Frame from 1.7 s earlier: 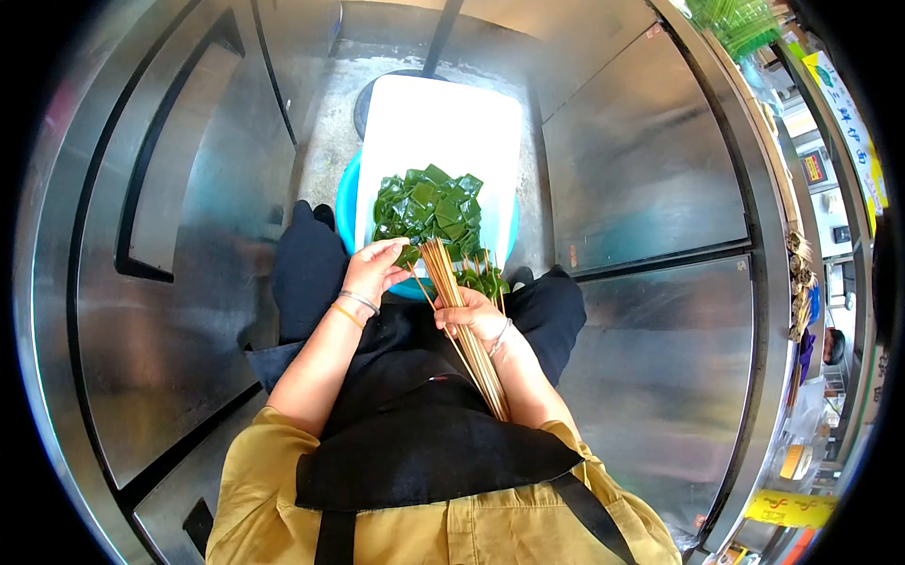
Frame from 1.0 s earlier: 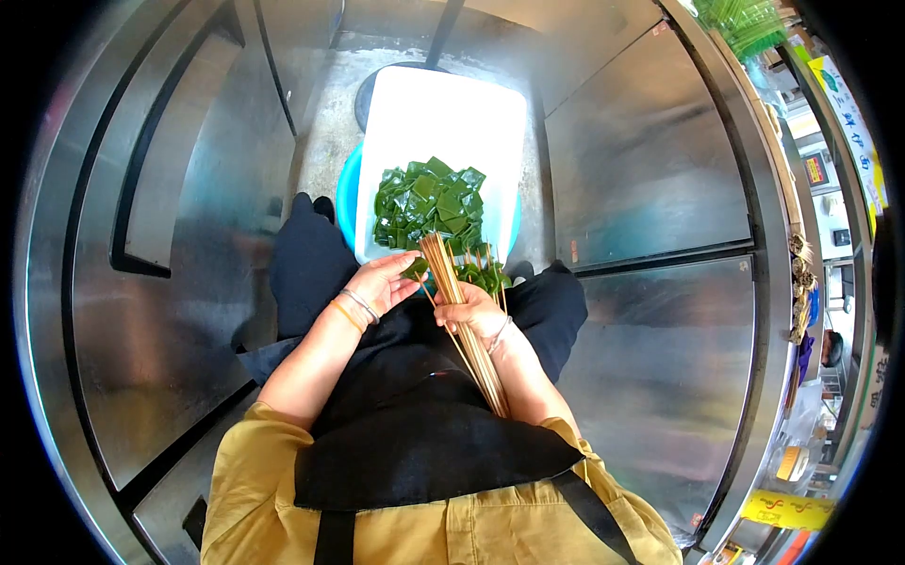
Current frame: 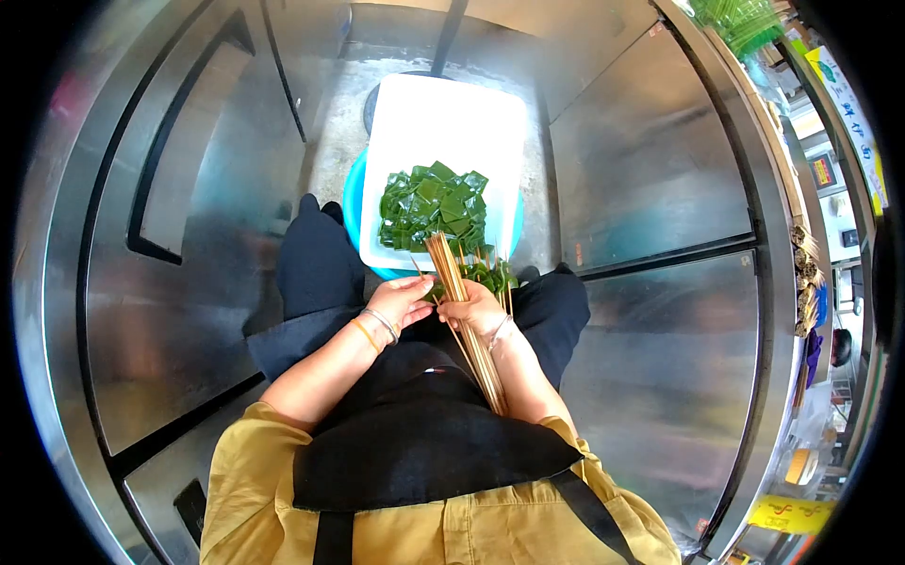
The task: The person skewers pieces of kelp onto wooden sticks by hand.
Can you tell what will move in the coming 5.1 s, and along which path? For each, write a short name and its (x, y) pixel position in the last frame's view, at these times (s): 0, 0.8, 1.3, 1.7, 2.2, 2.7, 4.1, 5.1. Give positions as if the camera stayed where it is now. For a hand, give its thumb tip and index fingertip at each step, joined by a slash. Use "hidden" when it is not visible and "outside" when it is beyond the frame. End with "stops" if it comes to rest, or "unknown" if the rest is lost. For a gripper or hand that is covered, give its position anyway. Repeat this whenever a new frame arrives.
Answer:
bundle of wooden skewers: (467, 323) (486, 314) (479, 313) (474, 316) stops
green kelp piece: hidden hidden (398, 192) (412, 226) (412, 246) (407, 246) (408, 237) (414, 244)
left hand: (430, 281)/(433, 281) (419, 216)/(416, 209) (406, 220)/(409, 211) (415, 229)/(411, 234) (424, 248)/(420, 248) (417, 250)/(418, 251) (407, 238)/(416, 234) (406, 238)/(409, 230)
right hand: (440, 308)/(442, 295) (472, 295)/(465, 291) (460, 295)/(454, 292) (453, 301)/(448, 293) (440, 306)/(441, 295) stops

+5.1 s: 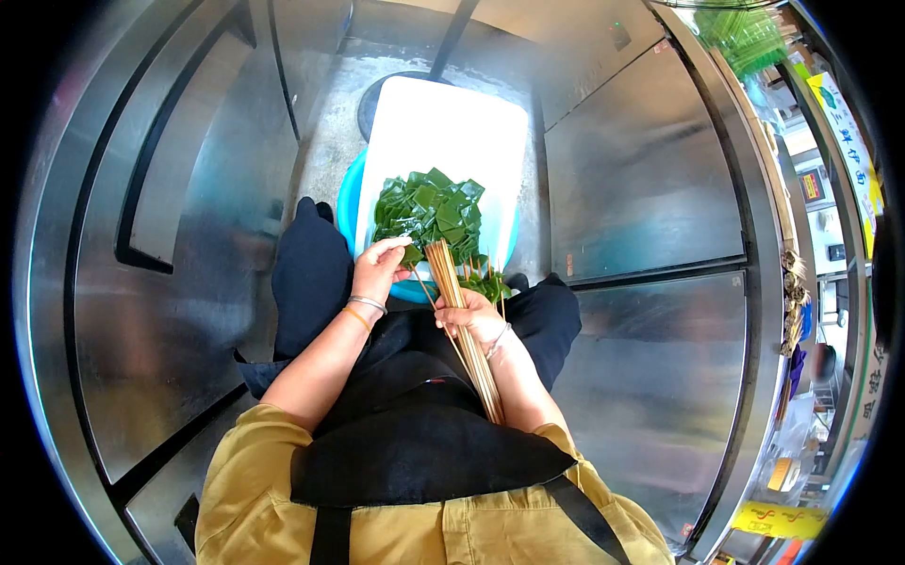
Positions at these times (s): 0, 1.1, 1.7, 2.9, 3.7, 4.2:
green kelp piece: (412, 254) (437, 289) hidden hidden hidden hidden
green kelp piece: hidden hidden hidden (413, 256) (399, 250) (400, 240)
left hand: (403, 248)/(407, 240) (432, 283)/(430, 277) (408, 241)/(411, 221) (416, 244)/(413, 246) (410, 254)/(412, 256) (400, 242)/(402, 235)

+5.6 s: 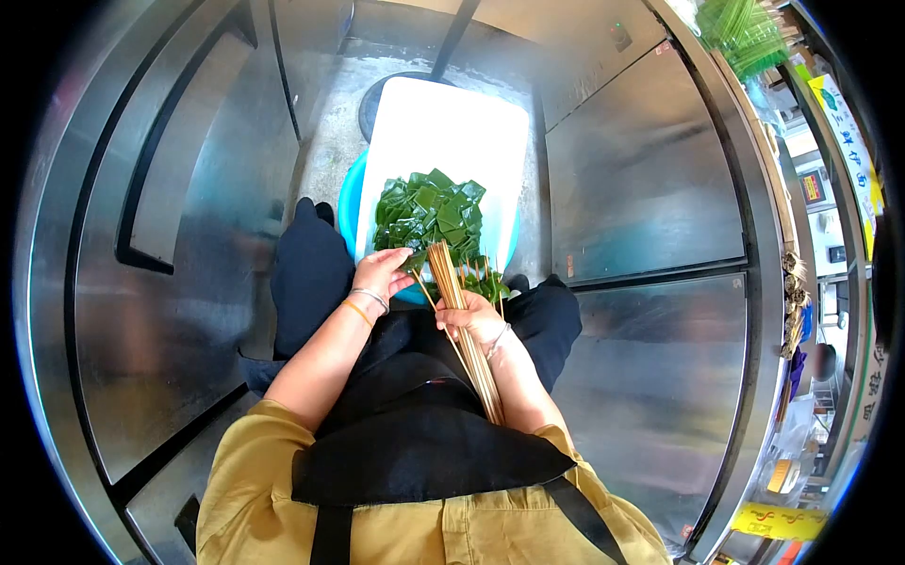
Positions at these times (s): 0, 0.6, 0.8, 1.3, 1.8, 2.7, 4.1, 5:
green kelp piece: (414, 260) (416, 262) (418, 263) (429, 284) (432, 288) hidden hidden hidden
left hand: (406, 250)/(409, 251) (406, 256)/(410, 248) (408, 259)/(413, 251) (421, 280)/(424, 270) (425, 283)/(424, 276) (436, 248)/(434, 239) (407, 243)/(406, 237) (412, 253)/(414, 249)
right hand: (438, 315)/(440, 308) (438, 316)/(441, 309) (439, 316)/(441, 309) (440, 315)/(444, 306) (440, 315)/(442, 305) (459, 309)/(452, 306) (441, 316)/(441, 307) (438, 315)/(444, 304)

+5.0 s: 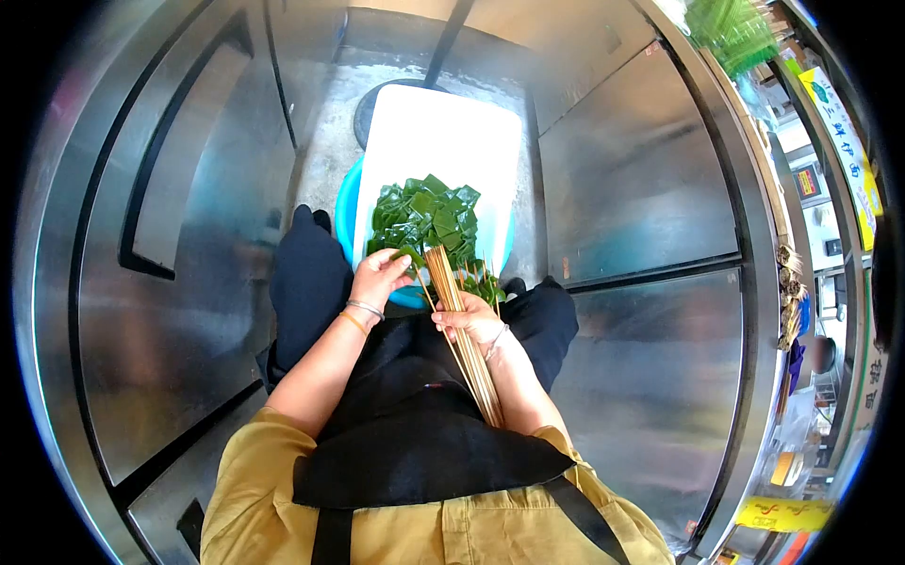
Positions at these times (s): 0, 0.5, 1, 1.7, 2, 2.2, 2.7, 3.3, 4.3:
left hand: (408, 257)/(411, 253) (397, 250)/(400, 247) (401, 250)/(405, 251) (406, 256)/(409, 261) (399, 250)/(399, 240) (401, 251)/(401, 239) (403, 253)/(407, 246) (407, 260)/(414, 261) (437, 286)/(432, 285)

